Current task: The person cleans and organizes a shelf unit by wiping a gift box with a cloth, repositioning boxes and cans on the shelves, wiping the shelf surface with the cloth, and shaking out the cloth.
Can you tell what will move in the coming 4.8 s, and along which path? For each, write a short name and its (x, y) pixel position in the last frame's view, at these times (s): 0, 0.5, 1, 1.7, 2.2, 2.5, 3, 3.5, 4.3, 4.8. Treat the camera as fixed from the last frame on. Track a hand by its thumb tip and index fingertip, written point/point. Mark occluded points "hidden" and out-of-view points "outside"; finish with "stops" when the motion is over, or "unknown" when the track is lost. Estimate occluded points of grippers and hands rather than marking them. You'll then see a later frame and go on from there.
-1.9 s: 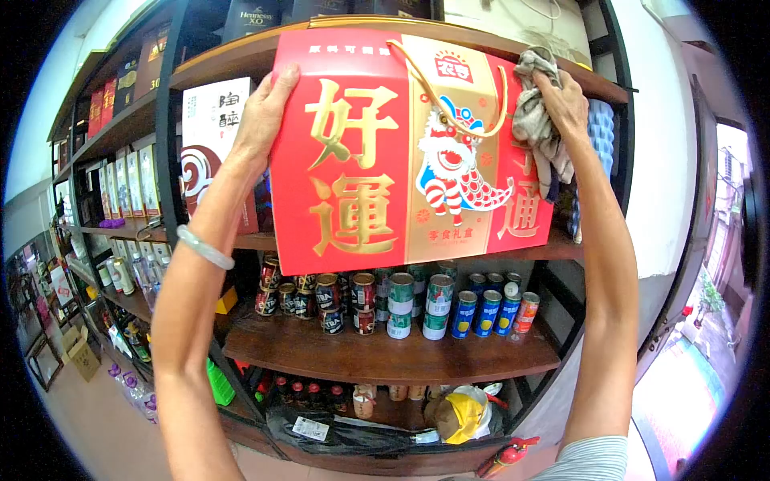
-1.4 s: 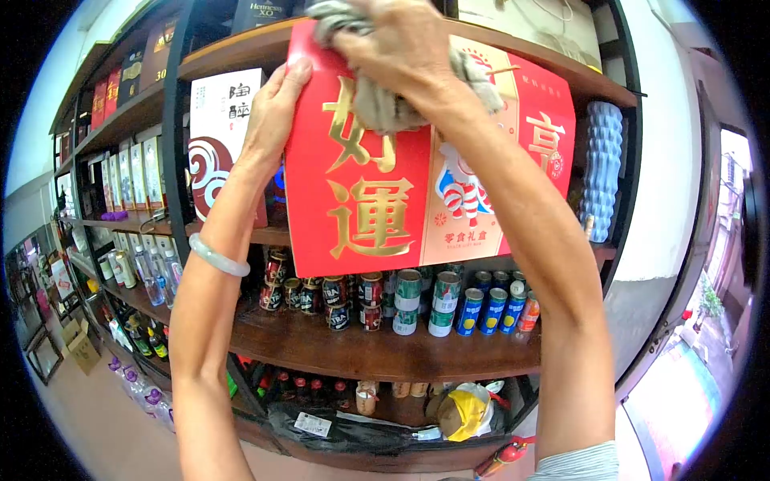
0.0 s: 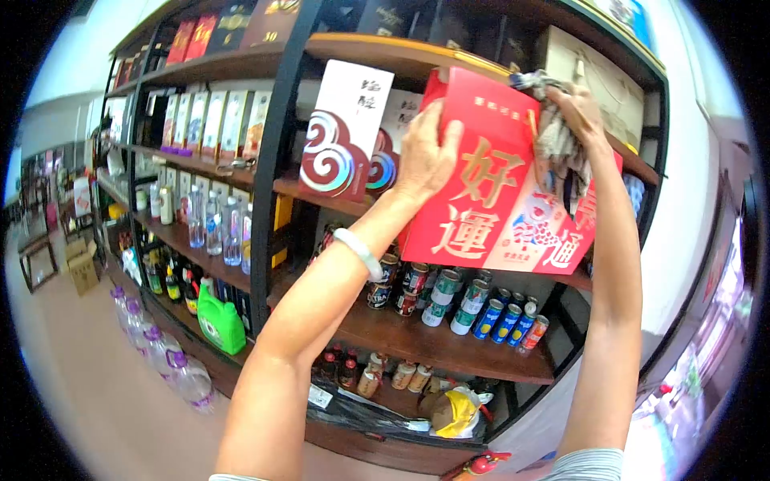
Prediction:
red and gold gift box: (505, 180) (497, 180) (507, 185) (516, 196) (513, 197) (520, 204) (535, 211) (504, 202) (503, 220) (551, 246)
grey striped cloth: (556, 132) (560, 136) (593, 169) (621, 101) (568, 90) (603, 136) (619, 196) (615, 201) (500, 137) (507, 181)
left hand: (457, 125)/(444, 102) (404, 164)/(395, 156) (498, 249)/(425, 178) (512, 280)/(460, 171) (503, 281)/(457, 172) (501, 285)/(457, 177) (526, 280)/(467, 177) (450, 257)/(415, 167) (400, 266)/(354, 209) (459, 266)/(468, 192)
right hand: (549, 91)/(554, 92) (555, 91)/(562, 98) (600, 126)/(608, 130) (615, 55)/(620, 47) (519, 49)/(527, 69) (576, 93)/(579, 98) (625, 160)/(616, 161) (630, 169)/(619, 165) (466, 93)/(455, 85) (466, 114)/(468, 96)

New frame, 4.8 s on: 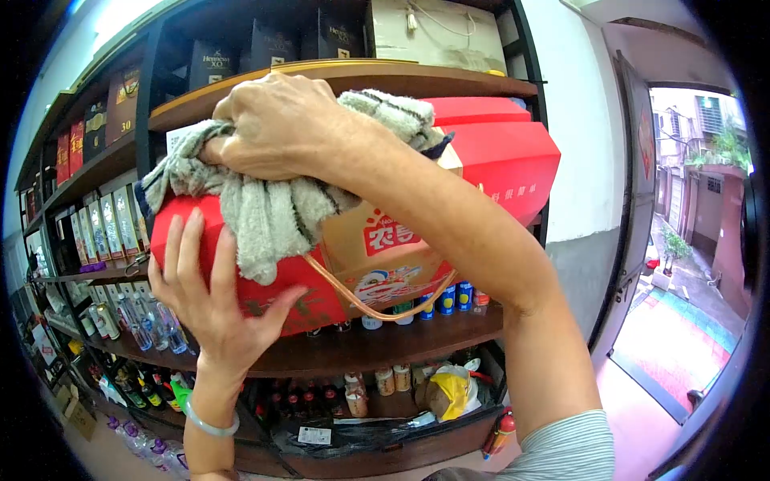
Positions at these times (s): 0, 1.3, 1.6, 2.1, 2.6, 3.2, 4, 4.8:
red and gold gift box: (373, 222) (357, 248) (335, 263) (356, 269) (396, 204) (377, 184) (401, 168) (407, 163)
grey striped cloth: (277, 186) (537, 305) (517, 334) (470, 326) (459, 321) stops
left hand: (288, 286)/(225, 224) (250, 148)/(219, 116) (250, 146)/(225, 113) (250, 152)/(233, 121) (239, 133)/(226, 106) (315, 218)/(270, 177) (346, 202)/(313, 167) (361, 199)/(335, 164)
right hand: (214, 148)/(233, 122) (532, 274)/(539, 271) (512, 300)/(525, 299) (427, 339)/(428, 323) (457, 257)/(486, 224) (466, 219)/(483, 209) (457, 203)/(473, 195) (461, 196)/(471, 195)

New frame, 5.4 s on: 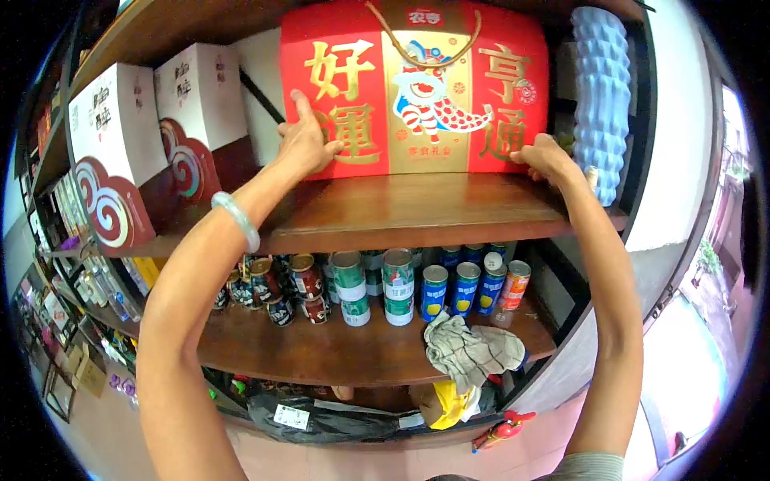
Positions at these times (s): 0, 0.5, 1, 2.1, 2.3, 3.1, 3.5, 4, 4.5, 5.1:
white and maroon swirl-pattern box: (117, 156) (117, 156) (117, 156) (126, 173) (128, 178) (231, 118) (251, 112) (257, 113) (254, 107) (259, 119)
left hand: (339, 144)/(292, 94) (349, 145)/(298, 96) (349, 145)/(296, 94) (103, 239)/(108, 228) (102, 247)/(107, 233) (205, 194)/(195, 194) (229, 178)/(217, 180) (235, 174)/(222, 174) (231, 168)/(217, 169) (352, 66)/(329, 35)
right hand: (514, 155)/(524, 160) (517, 150)/(527, 155) (499, 146)/(508, 146) (127, 230)/(154, 208) (136, 235)/(161, 215) (253, 182)/(286, 170) (276, 153)/(302, 151) (283, 155)/(309, 152) (438, 120)/(458, 120) (498, 173)/(536, 143)

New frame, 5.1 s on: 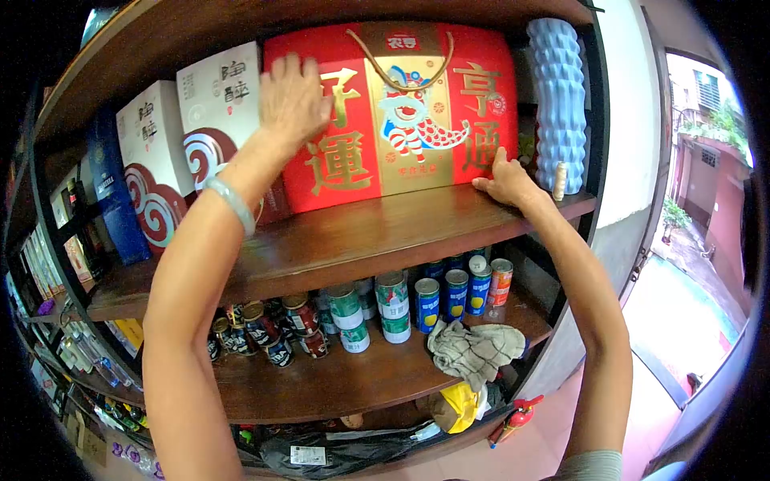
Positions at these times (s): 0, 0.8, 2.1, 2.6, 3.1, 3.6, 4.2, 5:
red and gold gift box: (397, 114) (404, 125) (398, 134) (404, 117) (402, 115) (402, 114) (409, 115) (406, 124)
left hand: (332, 95)/(306, 65) (323, 36)/(291, 19) (331, 28)/(290, 22) (326, 35)/(291, 22) (331, 33)/(288, 18) (317, 37)/(292, 17) (291, 37)/(276, 27) (309, 50)/(287, 33)
right hand: (473, 182)/(502, 148) (479, 163)/(497, 157) (497, 156)/(505, 156) (504, 154)/(518, 150) (504, 153)/(511, 153) (499, 158)/(515, 153) (486, 156)/(488, 155) (486, 153)/(488, 152)

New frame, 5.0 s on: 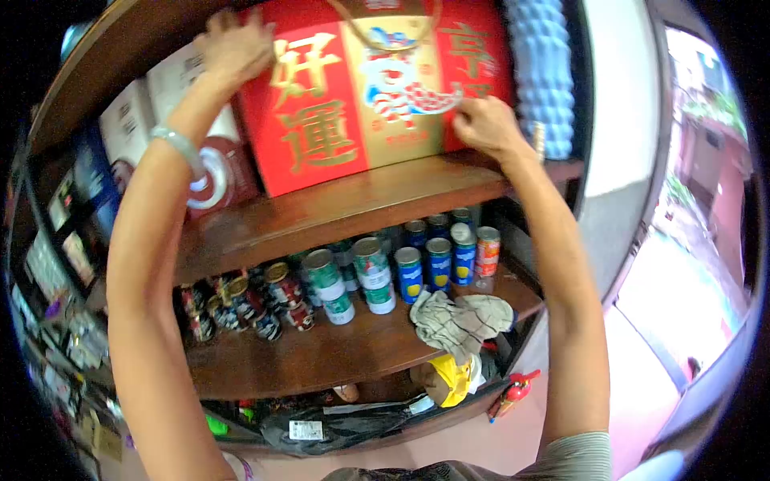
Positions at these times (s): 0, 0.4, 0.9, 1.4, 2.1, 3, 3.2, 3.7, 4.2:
red and gold gift box: (373, 90) (356, 76) stops
white and maroon swirl-pattern box: (207, 138) (207, 138) (192, 136) (194, 130) (204, 142) (189, 141) (192, 136) (192, 140) (160, 147)
white and maroon swirl-pattern box: (126, 132) (126, 132) (126, 132) (126, 132) (126, 132) (126, 132) (126, 132) (126, 132) (125, 180)
left hand: (271, 28)/(250, 14) (175, 202)/(179, 185) (191, 211)/(179, 208) (181, 209)/(183, 207) (189, 210)/(184, 214) (183, 214)/(182, 217) (194, 205)/(185, 205) (198, 204)/(195, 192) (134, 217)/(134, 225)
right hand: (460, 116)/(464, 115) (423, 124)/(424, 122) (214, 206)/(229, 174) (231, 195)/(250, 169) (282, 182)/(300, 168) (255, 189)/(275, 182) (247, 189)/(268, 183) (238, 187)/(266, 185) (157, 214)/(173, 202)

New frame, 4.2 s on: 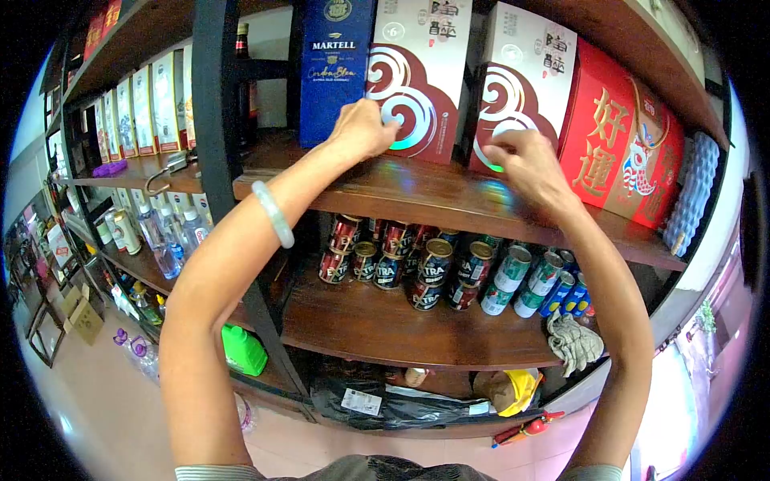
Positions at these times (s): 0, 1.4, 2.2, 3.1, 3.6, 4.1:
white and maroon swirl-pattern box: (416, 78) (425, 72) (434, 75) (441, 78) stops
left hand: (398, 123)/(377, 129) (381, 132)/(365, 135) (394, 138)/(381, 135) (387, 140)/(384, 131) (400, 111)/(377, 105) (403, 44)/(420, 69)
right hand: (489, 150)/(495, 148) (447, 164)/(463, 159) (448, 161)/(467, 161) (457, 146)/(479, 141) (558, 171)/(573, 167) (554, 174)/(559, 173)

